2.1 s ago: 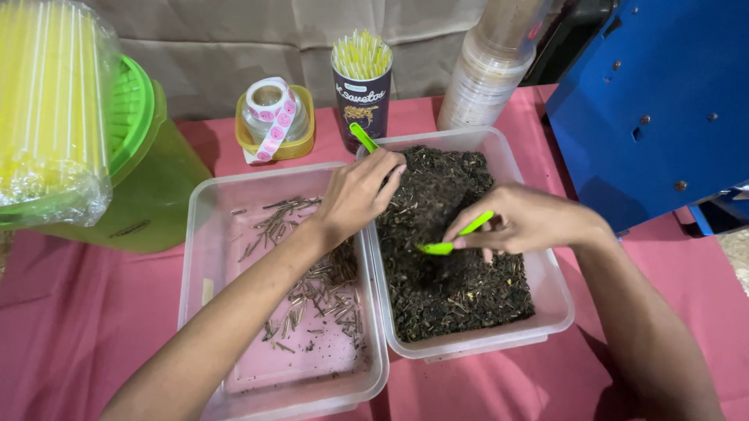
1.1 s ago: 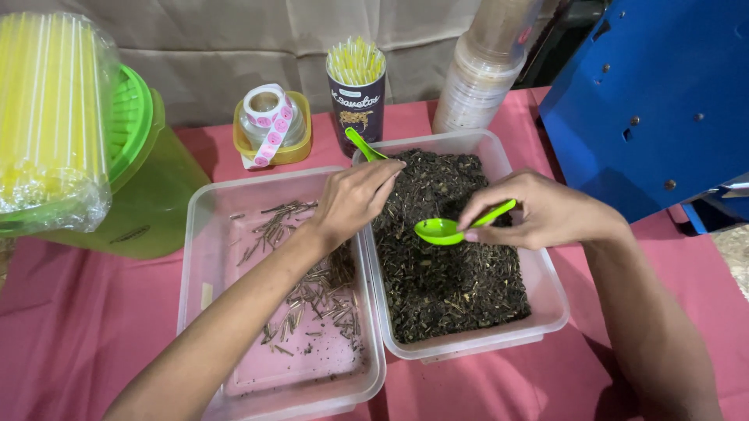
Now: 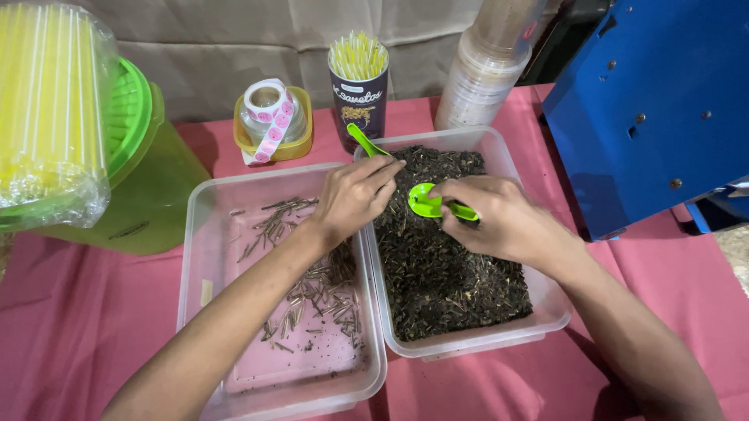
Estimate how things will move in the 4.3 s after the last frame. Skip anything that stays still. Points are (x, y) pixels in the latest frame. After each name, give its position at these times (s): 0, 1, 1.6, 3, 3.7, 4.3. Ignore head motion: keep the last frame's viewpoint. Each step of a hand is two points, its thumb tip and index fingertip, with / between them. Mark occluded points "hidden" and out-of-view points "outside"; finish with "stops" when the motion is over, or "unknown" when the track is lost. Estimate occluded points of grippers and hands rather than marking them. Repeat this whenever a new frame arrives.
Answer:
green plastic spoon: (440, 205) (436, 191) (441, 169) (440, 175) (420, 189) (339, 212)
left hand: (391, 175)/(402, 169) (392, 175)/(402, 169) (395, 174)/(405, 169) (404, 185)/(409, 181) (378, 205)/(380, 200) (318, 238)/(317, 227)
right hand: (444, 211)/(433, 206) (444, 196)/(427, 182) (447, 175)/(441, 163) (449, 175)/(443, 177) (426, 190)/(413, 172) (357, 214)/(316, 195)

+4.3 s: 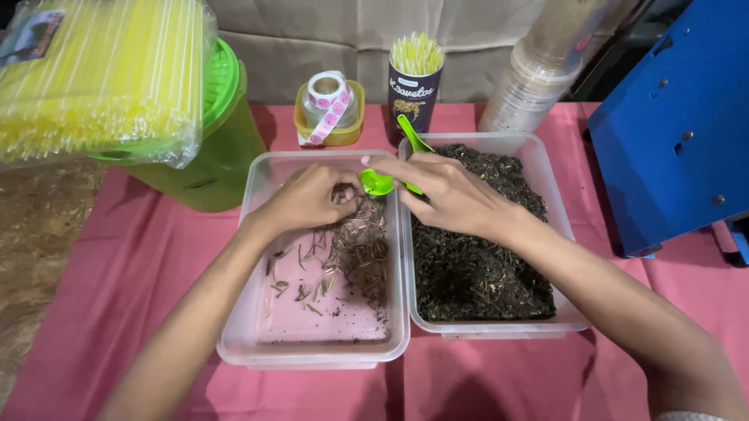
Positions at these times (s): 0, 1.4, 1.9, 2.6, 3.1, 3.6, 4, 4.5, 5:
green plastic spoon: (389, 182) (515, 152) (504, 159) (501, 160) (500, 159) (503, 152) (500, 155) (499, 134) (489, 138)
left hand: (362, 211)/(362, 202) (452, 172)/(456, 171) (443, 182)/(456, 178) (444, 185)/(463, 181) (445, 186)/(464, 176) (452, 176)/(469, 163) (454, 178)/(464, 172) (449, 163)/(440, 164) (444, 170)/(442, 169)
right hand: (404, 187)/(372, 164) (526, 134)/(531, 108) (516, 143)/(522, 120) (514, 148)/(519, 124) (513, 148)/(518, 123) (520, 139)/(529, 117) (515, 140)/(525, 118) (508, 138)/(501, 133) (496, 146)/(487, 137)

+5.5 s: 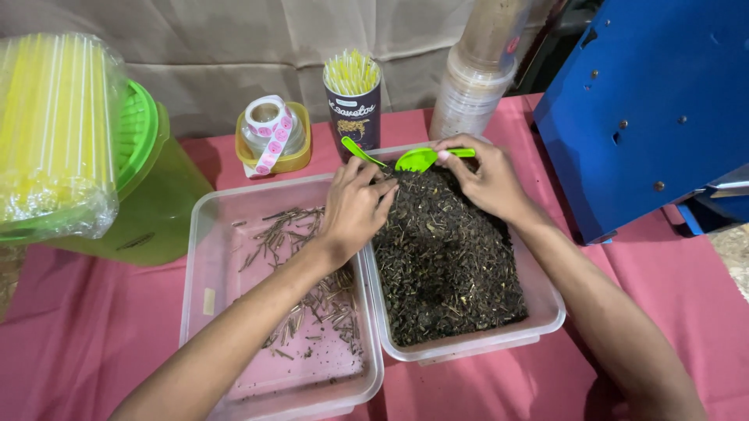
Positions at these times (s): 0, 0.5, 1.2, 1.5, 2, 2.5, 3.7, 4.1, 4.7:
green plastic spoon: (429, 157) (431, 161) (438, 166) (441, 165) (440, 167) (442, 163) (440, 173) (438, 175) (441, 169)
left hand: (393, 192)/(394, 188) (395, 192)/(394, 189) (396, 193)/(392, 192) (394, 194)/(393, 185) (394, 194)/(392, 188) (389, 190)/(388, 188) (405, 190)/(401, 189) (401, 196)/(406, 180) (398, 195)/(403, 189)
right hand: (440, 154)/(432, 148) (442, 156)/(435, 148) (444, 158)/(439, 155) (448, 158)/(444, 152) (450, 159)/(444, 152) (450, 155)/(447, 146) stops

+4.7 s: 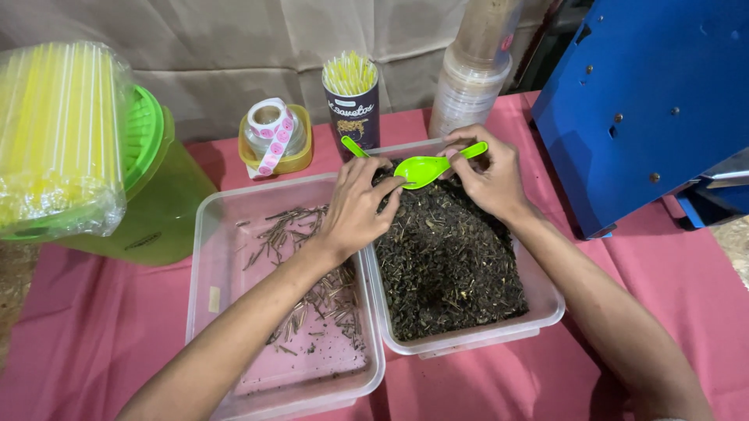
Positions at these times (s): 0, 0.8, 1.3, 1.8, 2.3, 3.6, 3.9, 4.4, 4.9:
green plastic spoon: (438, 165) (439, 166) (438, 166) (439, 167) (443, 163) (461, 182) (496, 151) (466, 165) (475, 172)
left hand: (397, 192)/(402, 186) (400, 189)/(400, 186) (398, 191)/(399, 188) (400, 189)/(397, 188) (402, 185)/(391, 186) (380, 210)/(374, 203) (384, 205)/(380, 200) (405, 198)/(398, 197) (409, 203)/(416, 187)
right hand: (447, 152)/(442, 139) (445, 152)/(441, 140) (448, 153)/(445, 140) (448, 152)/(443, 140) (454, 145)/(449, 130) (459, 165)/(449, 146) (503, 140)/(491, 118) (452, 172)/(439, 158) (474, 153)/(462, 131)

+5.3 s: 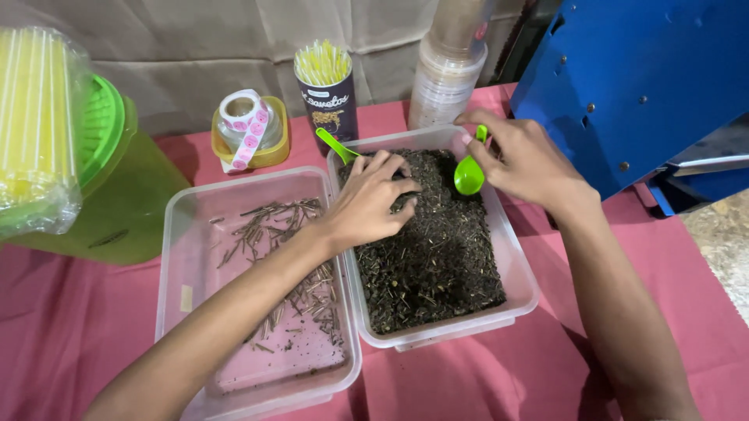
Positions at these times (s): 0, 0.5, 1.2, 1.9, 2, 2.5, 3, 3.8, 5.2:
green plastic spoon: (472, 167) (449, 178) (434, 166) (426, 171) (425, 172) (428, 170) (432, 168) (459, 136) (457, 187)
left hand: (411, 205)/(411, 198) (410, 185)/(413, 183) (381, 185)/(387, 179) (382, 186)/(388, 182) (387, 187)/(391, 182) (391, 196)/(397, 189) (389, 190)/(393, 187) (392, 191)/(386, 189) (384, 189)/(376, 191)
right hand: (469, 147)/(456, 126) (446, 160)/(433, 140) (444, 153)/(439, 144) (441, 164)/(435, 156) (440, 163)/(434, 154) (444, 158)/(438, 151) (445, 156)/(440, 146) (468, 139)/(455, 126) (451, 179)/(438, 143)

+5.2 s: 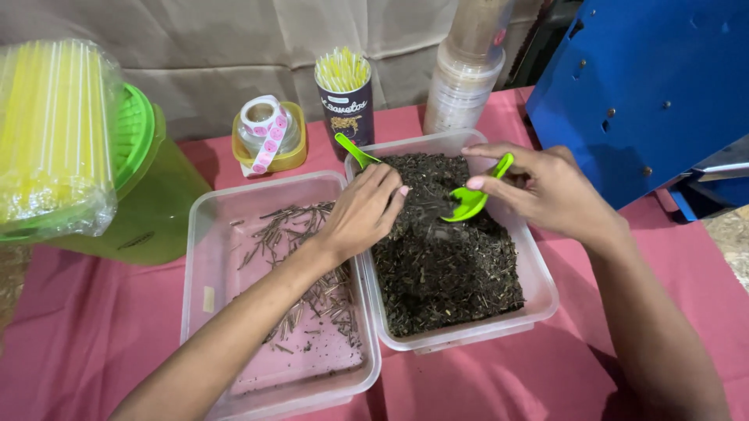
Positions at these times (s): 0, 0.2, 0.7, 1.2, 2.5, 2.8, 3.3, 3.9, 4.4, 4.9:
green plastic spoon: (479, 193) (472, 218) (480, 294) (447, 254) (459, 298) (429, 299) (435, 244) (455, 177) (487, 161) (479, 247)
left hand: (403, 193)/(395, 196) (402, 196)/(393, 199) (398, 199)/(397, 195) (399, 198)/(397, 196) (400, 186)/(390, 192) (399, 184)/(387, 191) (396, 186)/(387, 188) (399, 191)/(402, 188) (397, 188)/(405, 178) (405, 198)/(414, 190)
right hand: (473, 185)/(459, 149) (463, 212)/(446, 184) (464, 286)/(469, 291) (437, 242)/(438, 256) (471, 291)/(462, 300) (439, 293)/(432, 303) (448, 243)/(425, 250) (467, 169)/(453, 174) (496, 166)/(487, 162) (492, 257)/(481, 251)

